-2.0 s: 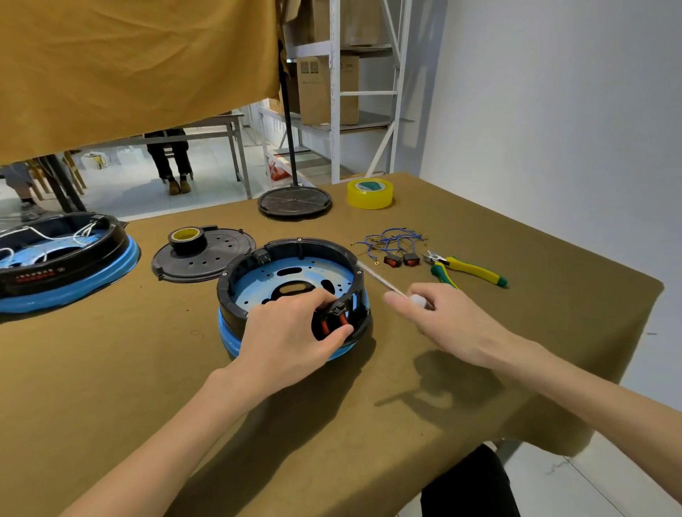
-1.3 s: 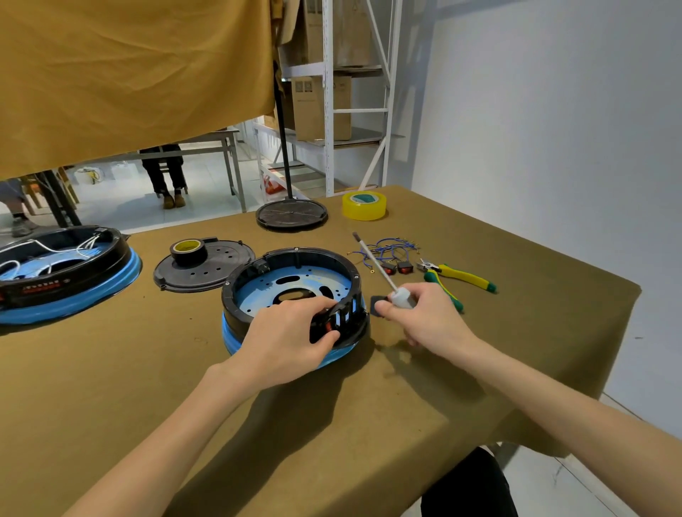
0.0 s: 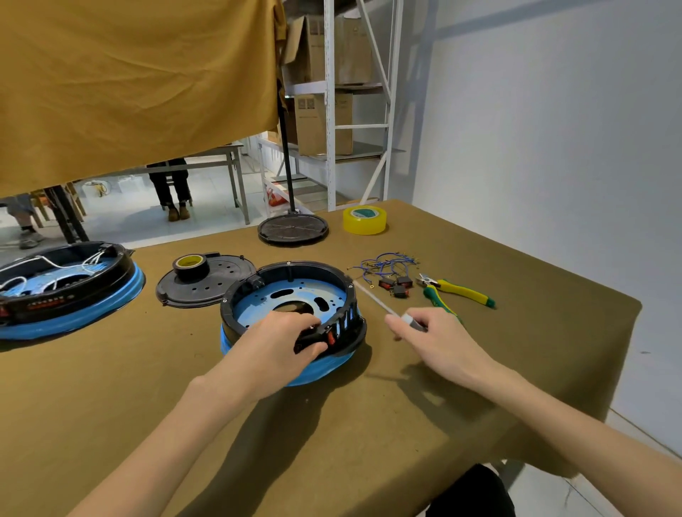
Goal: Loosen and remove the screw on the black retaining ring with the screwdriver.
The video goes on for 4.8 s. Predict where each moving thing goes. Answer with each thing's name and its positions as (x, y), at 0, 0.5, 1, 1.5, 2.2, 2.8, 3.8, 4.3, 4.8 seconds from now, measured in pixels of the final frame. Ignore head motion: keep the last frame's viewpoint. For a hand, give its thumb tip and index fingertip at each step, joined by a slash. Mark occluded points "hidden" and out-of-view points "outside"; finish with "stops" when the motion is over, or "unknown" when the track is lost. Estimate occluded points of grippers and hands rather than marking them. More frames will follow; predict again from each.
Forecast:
gray and white screwdriver: (404, 319) (428, 352) (384, 327) (369, 300) (325, 254) (322, 259) (312, 254) (298, 262) (305, 259)
left hand: (325, 338)/(324, 325) (334, 335)/(328, 317) (309, 344)/(311, 322) (313, 343)/(313, 323) (325, 342)/(324, 320) (319, 346)/(323, 312) (315, 342)/(320, 311) (313, 339)/(318, 313) (325, 342)/(320, 313)
right hand: (388, 313)/(401, 342) (401, 343)/(423, 357) (374, 326)/(406, 334) (368, 313)/(384, 299) (313, 223)/(322, 212) (314, 220)/(327, 221) (297, 220)/(305, 223) (281, 223)/(288, 226) (290, 228)/(297, 232)

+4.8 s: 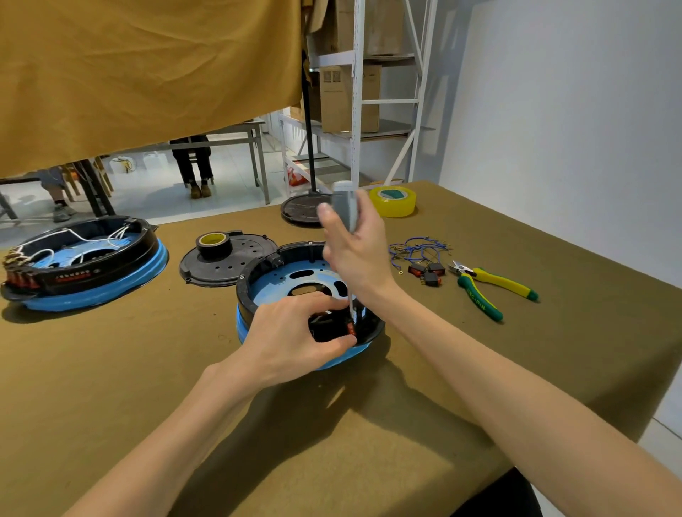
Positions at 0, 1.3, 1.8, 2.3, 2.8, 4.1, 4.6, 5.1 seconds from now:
blue chassis with black retaining ring: (309, 303) (307, 303) (310, 303) (311, 301) (324, 317) (326, 345) (323, 338) (329, 338)
gray and white screwdriver: (348, 241) (432, 294) (432, 294) (432, 294) (440, 285) (421, 274) stops
black and red rocker switch: (351, 329) (349, 326) (409, 291) (436, 272) hidden hidden hidden hidden
black power socket: (275, 260) (275, 260) (275, 260) (275, 260) (275, 260) (275, 260) (275, 260) (390, 341)
left hand: (356, 332)/(350, 300) (352, 334)/(351, 294) (344, 314)/(349, 298) (347, 317)/(349, 299) (341, 320)/(348, 318) (340, 308)/(344, 300) (347, 289)/(344, 304) (378, 340)/(373, 340)
right hand: (321, 206)/(328, 211) (343, 322)/(360, 328) (410, 291)/(417, 298) (433, 271)/(444, 260) (413, 288)/(421, 271) (378, 280)/(371, 278) (376, 275)/(383, 253) (387, 296)/(375, 272)

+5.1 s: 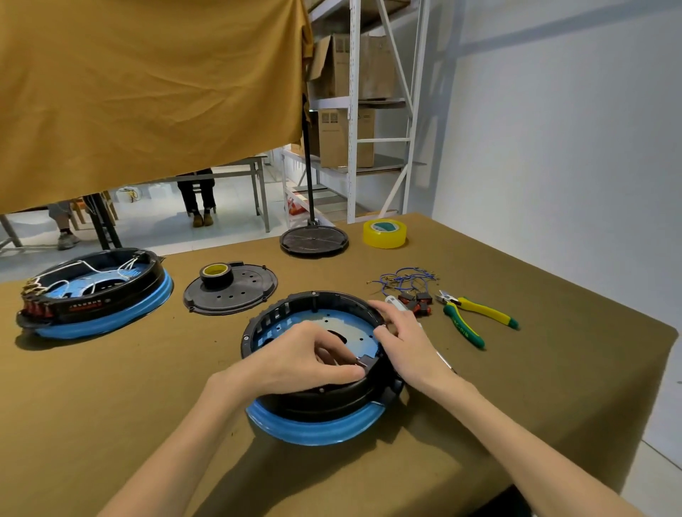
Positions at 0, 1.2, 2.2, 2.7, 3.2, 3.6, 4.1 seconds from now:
blue chassis with black retaining ring: (321, 364) (313, 348) (321, 352) (321, 351) (320, 350) (320, 348) (327, 338)
black power socket: (367, 362) (358, 330) (356, 347) (355, 354) (355, 348) (352, 349) (350, 342)
left hand: (364, 365)/(361, 365) (361, 332)/(334, 358) (361, 340)/(338, 371) (367, 337)/(347, 365) (360, 331)/(342, 365) (314, 316)/(314, 350) (307, 326)/(308, 353)
right hand: (375, 324)/(365, 301) (371, 317)/(351, 316) (370, 358)/(363, 348) (371, 351)/(358, 339) (369, 353)/(357, 348) (370, 345)/(372, 358) (362, 348)/(347, 331)

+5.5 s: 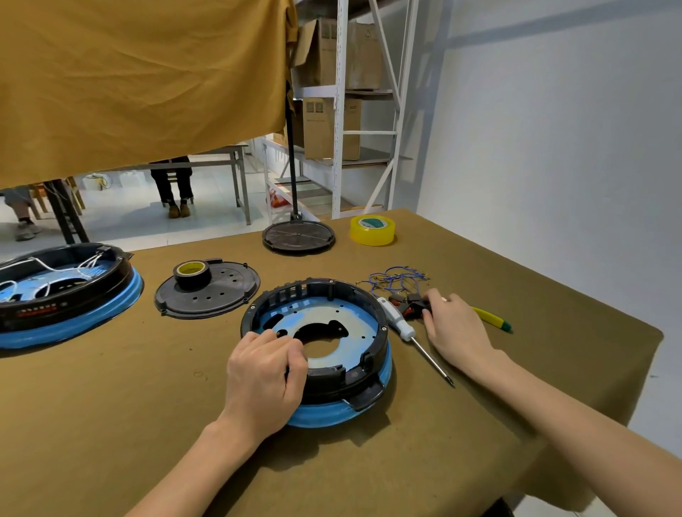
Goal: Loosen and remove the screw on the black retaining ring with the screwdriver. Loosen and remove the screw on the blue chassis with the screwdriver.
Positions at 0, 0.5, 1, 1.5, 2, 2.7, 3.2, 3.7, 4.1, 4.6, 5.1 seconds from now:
blue chassis with black retaining ring: (318, 349) (313, 349) (313, 349) (313, 348) (307, 339) (305, 323) (314, 350) (310, 356) (301, 315) (314, 288) (307, 281)
gray and white screwdriver: (405, 330) (410, 336) (409, 309) (424, 340) (410, 353) (412, 339) (401, 325) (442, 348) hidden hidden hidden
left hand: (293, 340)/(296, 368) (285, 336)/(284, 369) (336, 394)/(310, 370) (331, 377)/(308, 375) (317, 367)/(302, 366) (367, 350)/(369, 308) (304, 334)/(310, 328) (241, 322)/(246, 300) (236, 332)/(219, 267) (260, 314)/(240, 246) (272, 327)/(242, 261)
right hand: (425, 308)/(428, 302) (407, 330)/(415, 329) (400, 298)/(391, 303) (403, 328)/(398, 308) (378, 319)/(376, 343) (377, 332)/(378, 335) (396, 311)/(398, 297) (352, 350)/(362, 290) (350, 320)/(360, 251) (371, 290)/(371, 242) (382, 306)/(375, 250)

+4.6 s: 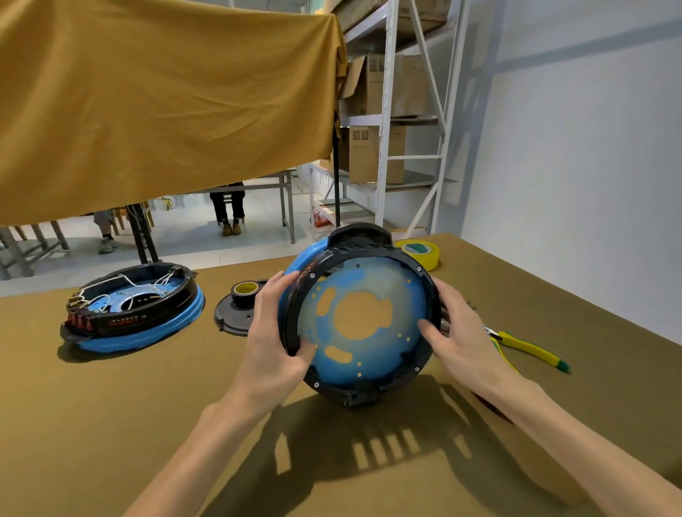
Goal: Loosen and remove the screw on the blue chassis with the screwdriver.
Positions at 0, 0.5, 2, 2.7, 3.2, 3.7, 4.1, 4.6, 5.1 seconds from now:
blue chassis with black retaining ring: (360, 316) (354, 308) (350, 366) (364, 391) (385, 406) (391, 408) stops
gray and white screwdriver: hidden hidden (396, 311) (355, 270) (345, 282) (347, 288) (346, 288) (343, 285) (334, 288)
left hand: (310, 338)/(296, 274) (320, 350)/(296, 288) (287, 334)/(280, 312) (320, 312)/(329, 324) (333, 324)/(340, 334) (341, 327)/(349, 336) (341, 328)/(347, 338) (338, 331)/(351, 333) (335, 329)/(323, 369)
right hand: (415, 320)/(417, 273) (426, 336)/(420, 280) (388, 308)/(397, 306) (357, 240)/(360, 244) (341, 252)/(348, 253) (340, 259)/(347, 258) (340, 260)/(348, 258) (328, 266)/(346, 261) (308, 265)/(331, 270)

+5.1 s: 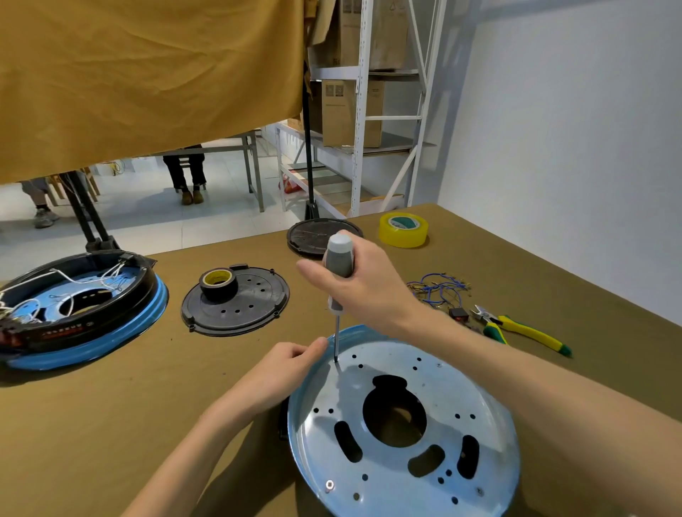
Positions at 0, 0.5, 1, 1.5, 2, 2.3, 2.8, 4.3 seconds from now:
blue chassis with black retaining ring: (402, 424) (382, 392) (354, 326) (365, 300) (439, 314) (435, 303) (459, 289) (416, 378)
gray and white screwdriver: (337, 295) (349, 268) (410, 230) (465, 289) (525, 351) (493, 349) (498, 354) (362, 270)
left hand: (332, 333)/(318, 376) (310, 321)/(313, 346) (318, 265)/(295, 251) (401, 294)/(334, 236) (526, 340)/(471, 261) (499, 330)/(453, 254) (487, 360)/(478, 278) (341, 324)/(359, 361)
right hand: (300, 264)/(327, 266) (329, 235)/(357, 230) (430, 200)/(450, 210) (481, 279)/(466, 302) (529, 335)/(530, 357) (490, 343)/(483, 369) (474, 349)/(468, 331) (339, 228)/(369, 234)

